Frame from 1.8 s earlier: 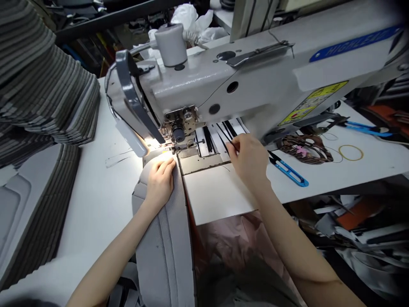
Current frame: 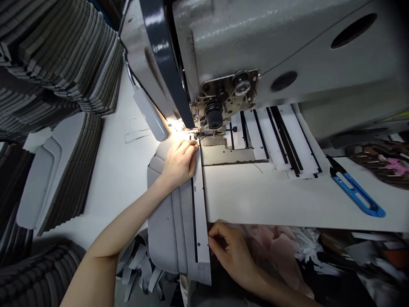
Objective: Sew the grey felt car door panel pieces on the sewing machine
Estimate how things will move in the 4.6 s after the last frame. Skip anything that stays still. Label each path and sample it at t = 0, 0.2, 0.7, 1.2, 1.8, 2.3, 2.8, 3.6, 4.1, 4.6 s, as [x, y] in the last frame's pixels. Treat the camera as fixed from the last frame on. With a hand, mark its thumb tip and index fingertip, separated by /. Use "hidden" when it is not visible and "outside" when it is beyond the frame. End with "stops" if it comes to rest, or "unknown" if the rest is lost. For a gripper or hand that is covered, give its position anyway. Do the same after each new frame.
grey stitched panel with black backing: [173, 207] [173, 204] [174, 197] [172, 191] [169, 175] [167, 165] [164, 156] [168, 145] [167, 141] [174, 132]
white plastic strip with black edge: [200, 200] [200, 197] [200, 194] [198, 188] [196, 177] [195, 164] [196, 157] [196, 146] [196, 143] hidden
left hand: [194, 154]/[200, 151] [195, 176]/[204, 167] [197, 196]/[210, 182] [195, 183]/[205, 168] [193, 164]/[203, 153] [192, 157]/[202, 149] [193, 164]/[202, 154] [195, 157]/[198, 159] [190, 150]/[199, 150] [190, 148]/[196, 147]
right hand: [210, 235]/[210, 244] [210, 234]/[211, 241] [212, 233]/[206, 209] [210, 219]/[198, 199] [201, 214]/[198, 188] [198, 201]/[198, 180] [198, 188]/[201, 165] [201, 166]/[204, 141] [208, 158]/[203, 165] [207, 152]/[199, 153]

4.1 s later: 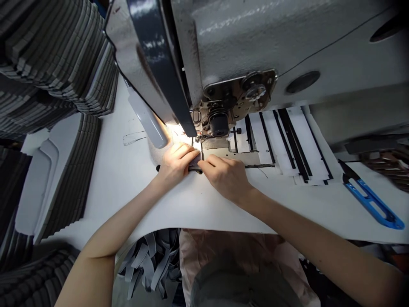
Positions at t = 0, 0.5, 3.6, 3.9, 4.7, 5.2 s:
grey stitched panel with black backing: [167, 145] [174, 136] [133, 225] [113, 252] [124, 253] [136, 200]
orange leather strip: hidden hidden [145, 190] [162, 181] [195, 162] hidden
large grey stitched panel: hidden hidden outside [154, 265] [171, 251] [169, 231]
left hand: [192, 155]/[201, 154] [192, 153]/[198, 151] outside [163, 205]/[164, 204] [190, 160]/[182, 152] [192, 147]/[181, 143]
right hand: [211, 163]/[205, 170] [209, 156]/[200, 157] [125, 189]/[134, 170] [148, 200]/[154, 188] [198, 194]/[181, 198] [199, 188]/[193, 197]

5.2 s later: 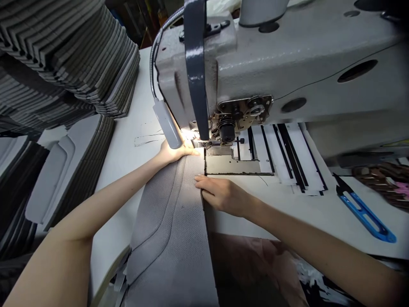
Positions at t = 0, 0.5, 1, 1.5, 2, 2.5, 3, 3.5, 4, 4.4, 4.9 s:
grey stitched panel with black backing: [145, 196] [157, 159] [152, 179] [152, 176] [151, 176] [152, 175] [151, 175] [152, 175] [151, 177] hidden hidden
large grey stitched panel: [173, 229] [173, 227] [173, 236] [172, 235] [171, 237] [172, 239] [168, 239] [166, 235] [170, 230] [172, 221] [171, 204]
long white plastic strip with black edge: hidden hidden hidden hidden [261, 141] [304, 231] [208, 240] [202, 240] [205, 226] [203, 208] [202, 193]
left hand: [198, 152]/[188, 147] [199, 147]/[192, 144] [197, 165]/[206, 162] [194, 165]/[206, 159] [195, 165]/[206, 159] [190, 160]/[193, 157] [200, 169]/[207, 164] [201, 170]/[206, 169] [202, 162]/[206, 162] [203, 167]/[207, 166] [204, 164]/[205, 166]
right hand: [204, 189]/[197, 198] [206, 182]/[203, 192] [203, 184]/[201, 191] [243, 126]/[245, 126] [257, 122]/[264, 133] [222, 193]/[211, 186] [207, 187]/[199, 185] [208, 203]/[201, 181] [211, 201]/[201, 178] [209, 191]/[204, 171] [209, 199]/[204, 175]

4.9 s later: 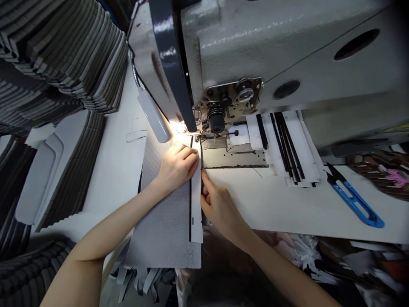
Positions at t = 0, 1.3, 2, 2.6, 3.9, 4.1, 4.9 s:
large grey stitched panel: [165, 200] [166, 172] [165, 158] [165, 158] [165, 149] [164, 147] [161, 137]
long white plastic strip with black edge: [196, 188] [197, 168] [198, 154] [197, 149] [197, 145] [197, 143] hidden
left hand: [197, 158]/[198, 160] [197, 150]/[197, 154] [196, 150]/[197, 154] [197, 161]/[199, 165] [191, 152]/[201, 151] [190, 149]/[200, 147] [188, 141]/[194, 143]
right hand: [204, 194]/[198, 169] [199, 194]/[206, 164] [199, 172]/[209, 142] [202, 170]/[200, 168] [205, 164]/[206, 171] [206, 160]/[205, 166] [209, 157]/[197, 153]

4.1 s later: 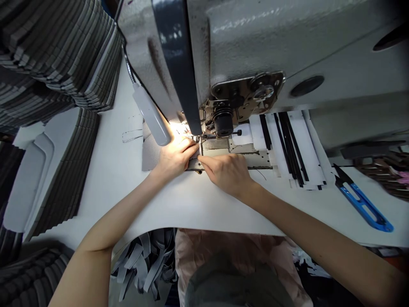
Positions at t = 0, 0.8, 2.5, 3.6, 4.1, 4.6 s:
large grey stitched panel: [163, 148] [159, 137] hidden hidden hidden hidden
left hand: [191, 150]/[201, 147] [188, 141]/[194, 143] unknown
right hand: [208, 162]/[206, 167] [211, 158]/[198, 154] unknown

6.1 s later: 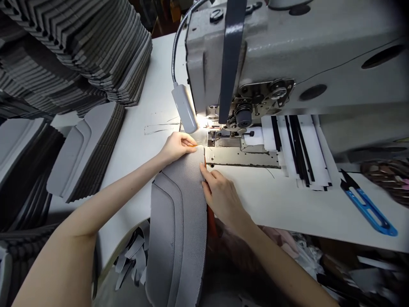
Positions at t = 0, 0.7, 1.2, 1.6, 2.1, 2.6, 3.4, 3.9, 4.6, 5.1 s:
orange leather strip: [212, 223] [211, 222] [211, 216] [213, 216] [212, 214] [213, 218] [214, 210] [216, 207] hidden hidden
grey stitched panel with black backing: [179, 223] [178, 219] [181, 209] [181, 211] [180, 206] [182, 211] [181, 209] [182, 205] [186, 199] [186, 196]
white plastic strip with black edge: hidden hidden hidden hidden hidden [293, 140] [207, 208] [210, 206] [212, 195] [213, 194]
left hand: [198, 151]/[196, 146] [201, 151]/[197, 144] [207, 136]/[197, 134] [206, 151]/[216, 148] [204, 153]/[215, 149] [204, 153]/[216, 148] [210, 155]/[218, 151] [211, 157]/[217, 157] [212, 156]/[219, 152] [209, 182]/[220, 171]
right hand: [206, 182]/[199, 165] [208, 181]/[199, 164] [214, 170]/[208, 154] [213, 168]/[208, 152] [266, 140]/[270, 138] [300, 152]/[302, 152] [206, 244]/[208, 252] [212, 243]/[218, 256] [220, 236]/[214, 239] [220, 244]/[221, 213]

